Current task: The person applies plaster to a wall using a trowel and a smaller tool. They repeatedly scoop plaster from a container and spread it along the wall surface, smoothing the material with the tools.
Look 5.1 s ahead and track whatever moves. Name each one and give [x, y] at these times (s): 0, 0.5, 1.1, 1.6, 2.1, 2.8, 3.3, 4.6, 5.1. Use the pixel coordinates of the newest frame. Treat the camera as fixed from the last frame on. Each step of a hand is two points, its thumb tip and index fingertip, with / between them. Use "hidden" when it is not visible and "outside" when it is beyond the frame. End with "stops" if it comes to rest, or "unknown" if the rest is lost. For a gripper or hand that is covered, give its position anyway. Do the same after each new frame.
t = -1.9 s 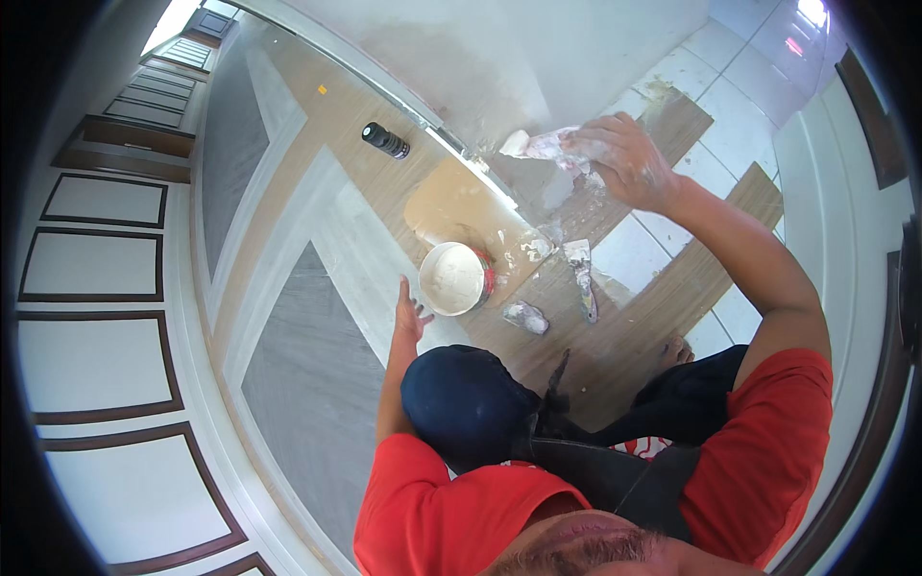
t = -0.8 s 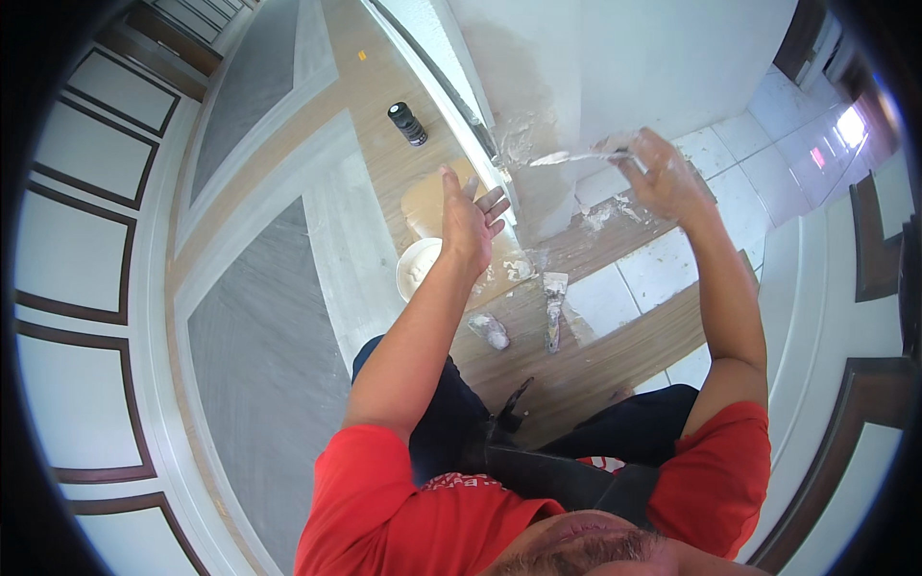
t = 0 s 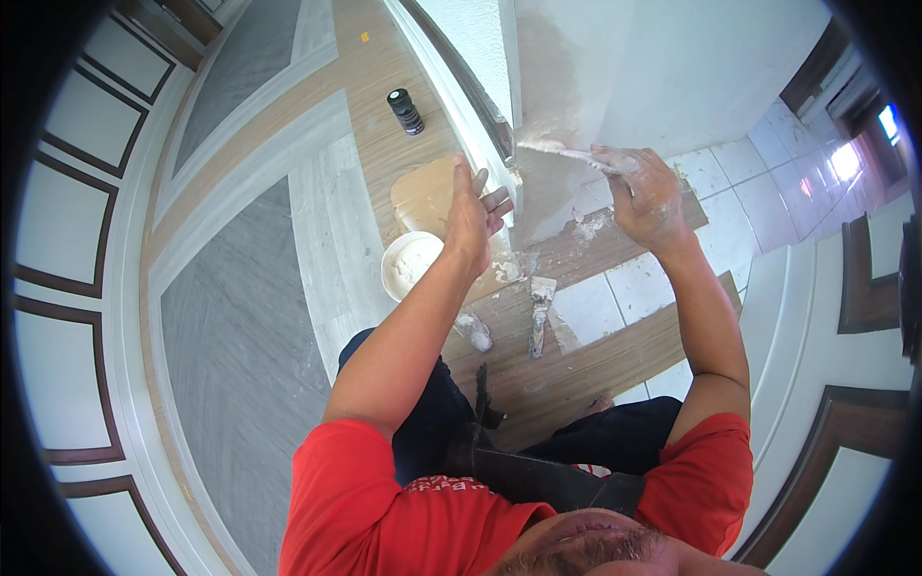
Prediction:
wide plaster-covered scraper blade: [566, 153] [575, 181] [608, 161] [557, 186] [610, 148] [608, 123] [562, 170] [569, 169] [575, 132]
right hand: [613, 169]/[599, 152] [598, 191]/[601, 174] [626, 175]/[632, 154] [579, 198]/[587, 177] [627, 174]/[640, 153] [629, 131]/[632, 112] [606, 184]/[590, 171] [604, 187]/[594, 173] [603, 130]/[608, 113]

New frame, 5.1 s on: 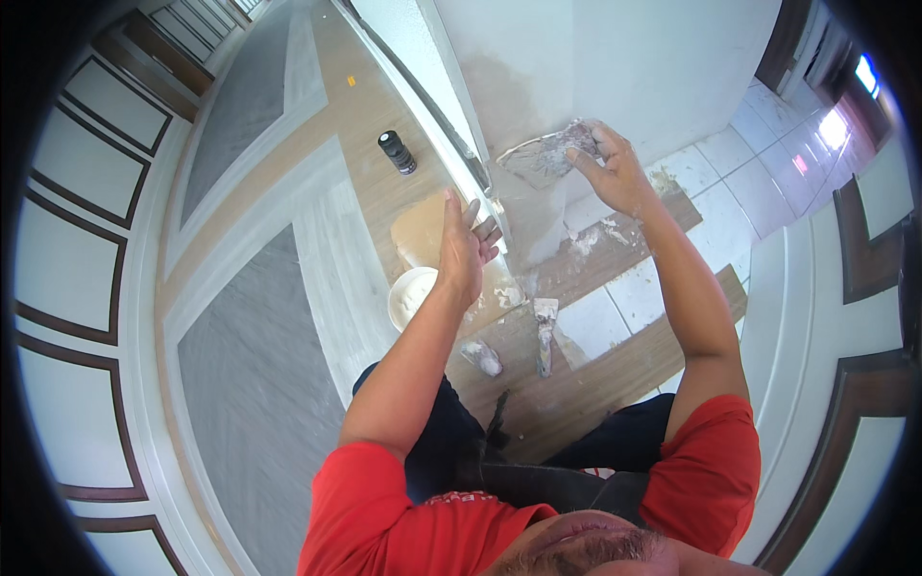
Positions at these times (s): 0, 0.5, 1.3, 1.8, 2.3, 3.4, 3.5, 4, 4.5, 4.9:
wide plaster-covered scraper blade: [549, 154] [558, 170] [556, 104] [539, 144] [572, 110] [538, 140] [540, 133] [578, 86] [528, 100] [548, 135]
right hand: [574, 148]/[578, 130] [604, 170]/[592, 156] [607, 124]/[600, 105] [562, 145]/[562, 127] [587, 118]/[591, 100] [587, 150]/[567, 134] [589, 143]/[568, 127] [615, 95]/[618, 73] [559, 104]/[569, 83] [599, 143]/[586, 123]

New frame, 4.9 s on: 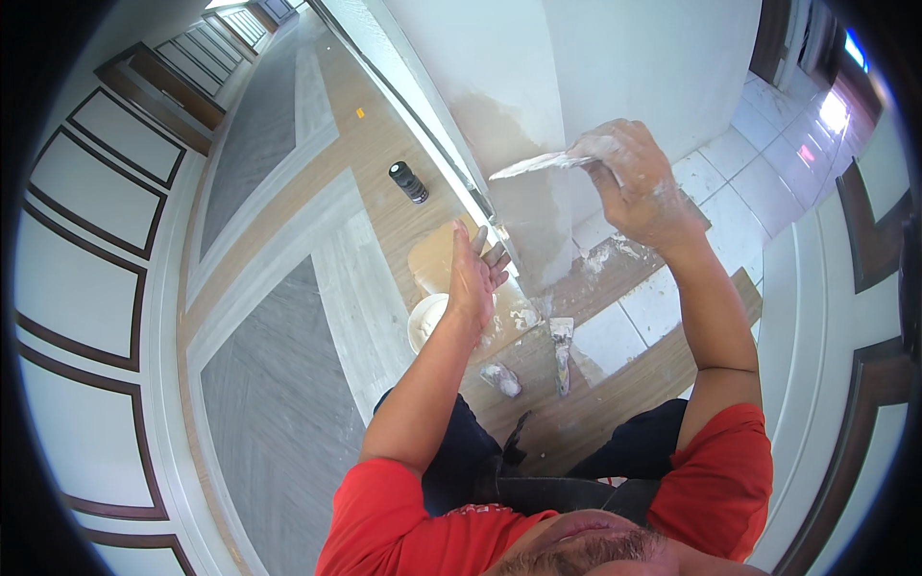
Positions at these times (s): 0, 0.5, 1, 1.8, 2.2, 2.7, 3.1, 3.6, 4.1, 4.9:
wide plaster-covered scraper blade: [543, 161] [533, 152] [520, 86] [543, 189] [590, 153] [541, 210] [540, 181] [580, 109] [560, 220] [573, 250]
right hand: [593, 163]/[578, 146] [583, 155]/[562, 141] [576, 87]/[559, 63] [564, 184]/[565, 162] [613, 156]/[613, 135] [583, 212]/[568, 204] [583, 184]/[570, 174] [614, 127]/[620, 117] [578, 221]/[580, 210] [588, 249]/[586, 239]

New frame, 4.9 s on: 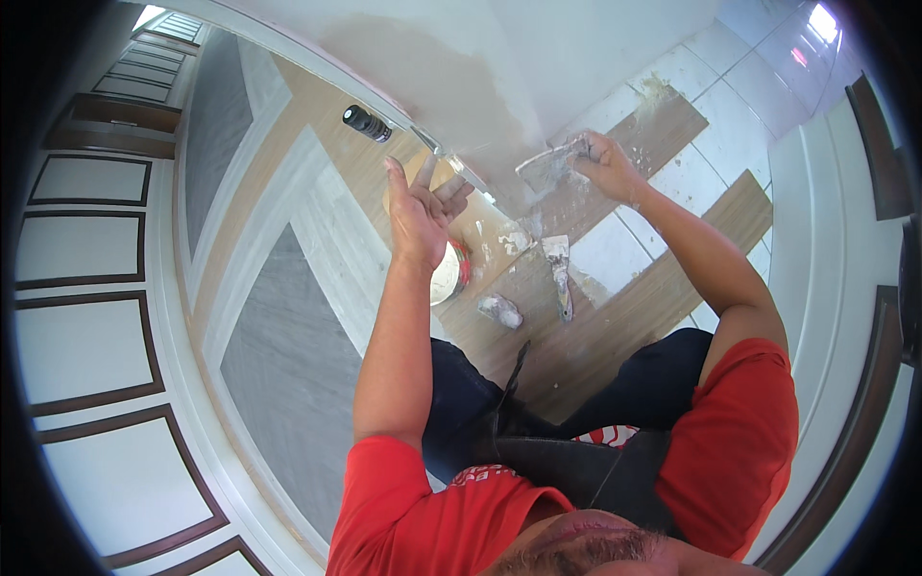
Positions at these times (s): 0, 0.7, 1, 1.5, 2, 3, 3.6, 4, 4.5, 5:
wide plaster-covered scraper blade: [552, 164] [541, 180] [533, 166] [565, 163] [535, 186] [563, 170] [540, 185] [529, 185] [561, 160] [536, 187]
right hand: [569, 160]/[565, 150] [553, 176]/[557, 165] [545, 162]/[552, 148] [586, 158]/[581, 148] [565, 197]/[552, 187] [579, 177]/[582, 161] [549, 184]/[549, 167] [546, 176]/[546, 161] [589, 158]/[582, 147] [565, 203]/[548, 195]

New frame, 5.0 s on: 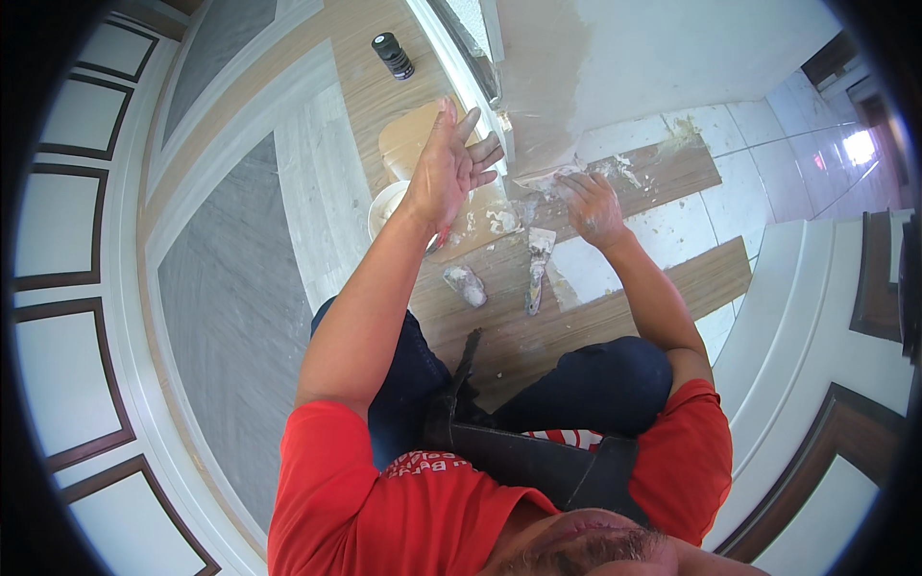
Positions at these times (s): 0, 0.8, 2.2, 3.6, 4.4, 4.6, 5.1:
wide plaster-covered scraper blade: [549, 176] [567, 137] [623, 126] [610, 99] [537, 150] [536, 148] [569, 157]
right hand: [571, 201]/[558, 188] [609, 167]/[593, 153] [631, 135]/[637, 128] [634, 126]/[641, 112] [553, 153]/[558, 147] [556, 150]/[560, 144] [596, 172]/[588, 160]

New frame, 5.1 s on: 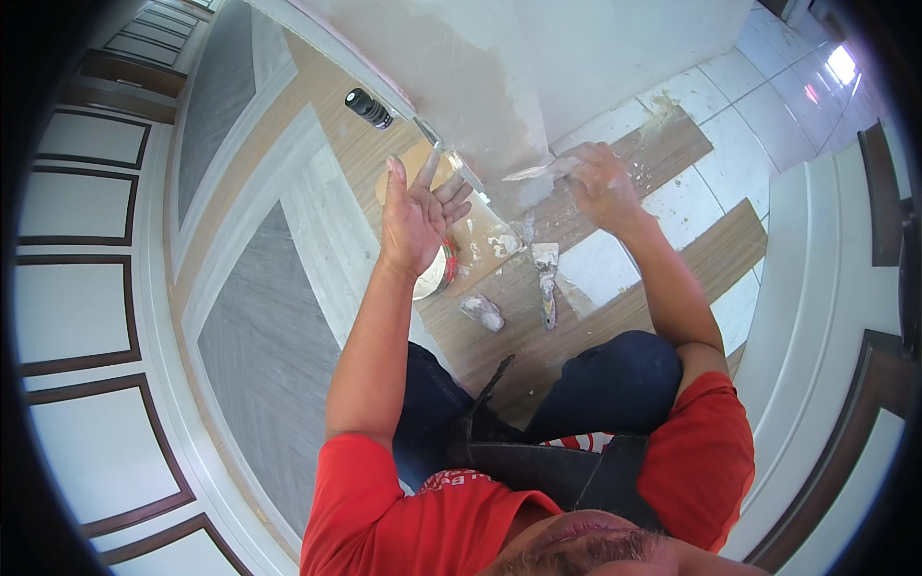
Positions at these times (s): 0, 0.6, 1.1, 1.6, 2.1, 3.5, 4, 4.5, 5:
wide plaster-covered scraper blade: [540, 170] [520, 173] [506, 146] [540, 126] [506, 139] [498, 127] [541, 85] [541, 78] [496, 140]
right hand: [570, 177]/[558, 168] [549, 181]/[531, 173] [544, 152]/[529, 144] [568, 129]/[572, 114] [529, 132]/[533, 118] [540, 123]/[526, 119] [566, 90]/[570, 71] [564, 77]/[570, 60] [537, 138]/[529, 129]

